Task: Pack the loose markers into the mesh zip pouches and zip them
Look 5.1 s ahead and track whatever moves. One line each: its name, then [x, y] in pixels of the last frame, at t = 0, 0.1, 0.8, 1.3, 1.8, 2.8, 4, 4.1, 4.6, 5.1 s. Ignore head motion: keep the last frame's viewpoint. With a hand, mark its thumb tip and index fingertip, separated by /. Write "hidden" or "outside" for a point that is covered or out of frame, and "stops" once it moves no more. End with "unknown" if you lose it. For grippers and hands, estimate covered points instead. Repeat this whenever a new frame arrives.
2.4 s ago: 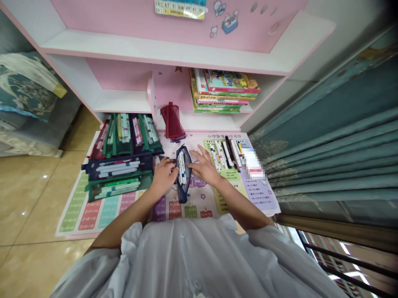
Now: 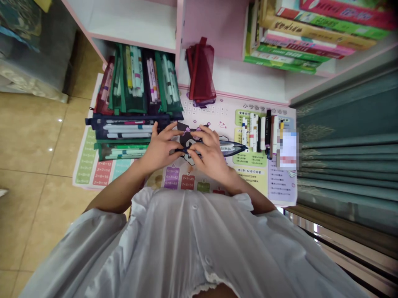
right hand: [189, 150]/[190, 154] [190, 149]/[191, 154] [192, 149]/[193, 155] [195, 149]/[196, 154] [197, 148]/[197, 153] [201, 147]/[202, 152] [209, 147]/[208, 153] [210, 147]/[209, 152] [214, 146]/[213, 152] [217, 147]/[216, 152]

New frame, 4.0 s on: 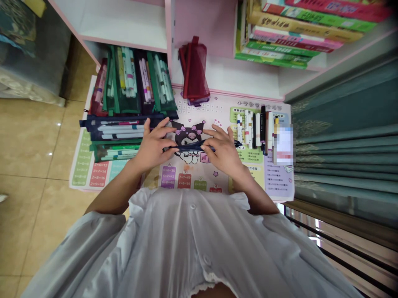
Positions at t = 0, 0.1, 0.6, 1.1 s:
right hand: [203, 145]/[203, 151] [204, 145]/[204, 150] [209, 144]/[208, 150] [211, 145]/[211, 150]

